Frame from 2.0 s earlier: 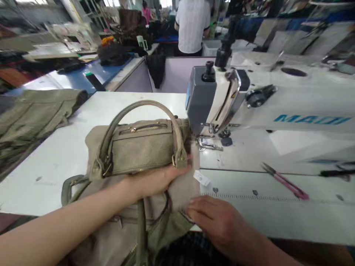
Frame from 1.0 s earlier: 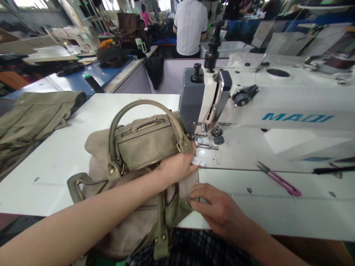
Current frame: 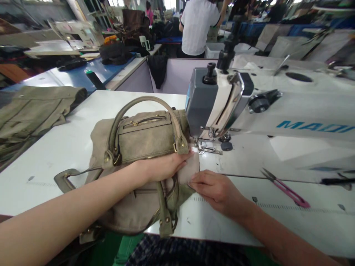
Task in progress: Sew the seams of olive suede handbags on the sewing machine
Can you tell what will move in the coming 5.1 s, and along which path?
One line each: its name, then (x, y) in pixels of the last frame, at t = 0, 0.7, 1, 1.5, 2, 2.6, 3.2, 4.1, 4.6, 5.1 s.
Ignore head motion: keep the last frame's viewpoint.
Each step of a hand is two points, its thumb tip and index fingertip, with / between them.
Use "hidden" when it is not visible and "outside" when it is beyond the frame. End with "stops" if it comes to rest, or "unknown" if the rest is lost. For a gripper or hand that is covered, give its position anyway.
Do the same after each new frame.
olive suede handbag: (143, 160) (143, 160) (143, 156) (144, 159) (146, 153) (151, 136) (156, 122) (125, 160) (124, 175) (112, 165)
left hand: (188, 162)/(197, 155) (174, 211)/(189, 184) (179, 200)/(182, 197) (178, 197)/(193, 189) (182, 191)/(190, 186) (181, 164)/(192, 162) (182, 147)/(193, 144) (163, 181)/(173, 173) (151, 222)/(169, 208) (108, 218)/(103, 207)
right hand: (197, 187)/(189, 189) (196, 190)/(188, 188) (201, 200)/(187, 196) (207, 214)/(190, 200) (208, 204)/(192, 191) (205, 175)/(193, 165) (205, 172)/(196, 157) (205, 172)/(194, 160) stops

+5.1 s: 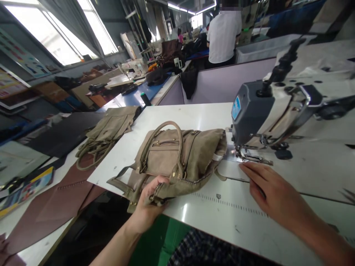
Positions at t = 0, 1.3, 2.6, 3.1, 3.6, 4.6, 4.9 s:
olive suede handbag: (171, 163) (172, 168) hidden hidden hidden (122, 170) (152, 179)
pink thread snips: outside outside outside (293, 189) (217, 163) (242, 206) (250, 220)
left hand: (172, 202)/(168, 193) (182, 212)/(183, 211) unknown
right hand: (251, 181)/(239, 167) (193, 184)/(196, 186) (260, 183)/(243, 174) unknown

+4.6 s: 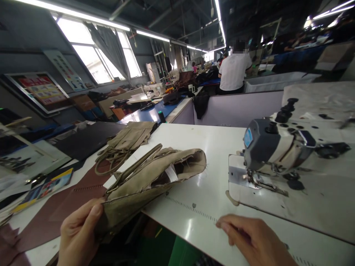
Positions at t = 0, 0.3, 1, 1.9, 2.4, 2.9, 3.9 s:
olive suede handbag: (147, 179) (168, 192) (173, 195) (171, 192) (168, 193) (169, 189) (168, 194)
pink thread snips: (259, 237) (268, 255) (241, 228) (231, 205) (232, 201) (229, 212) hidden
left hand: (107, 204)/(108, 207) (145, 236)/(140, 248) (159, 229)/(143, 214) (155, 217)/(148, 204) (158, 219)/(143, 195) (186, 212)/(191, 204) (169, 221)/(183, 215)
right hand: (222, 227)/(219, 241) (241, 242)/(233, 229) (222, 203)/(217, 211) (210, 194)/(218, 201) (211, 188)/(218, 203) (206, 193)/(212, 206) (225, 198)/(214, 187)

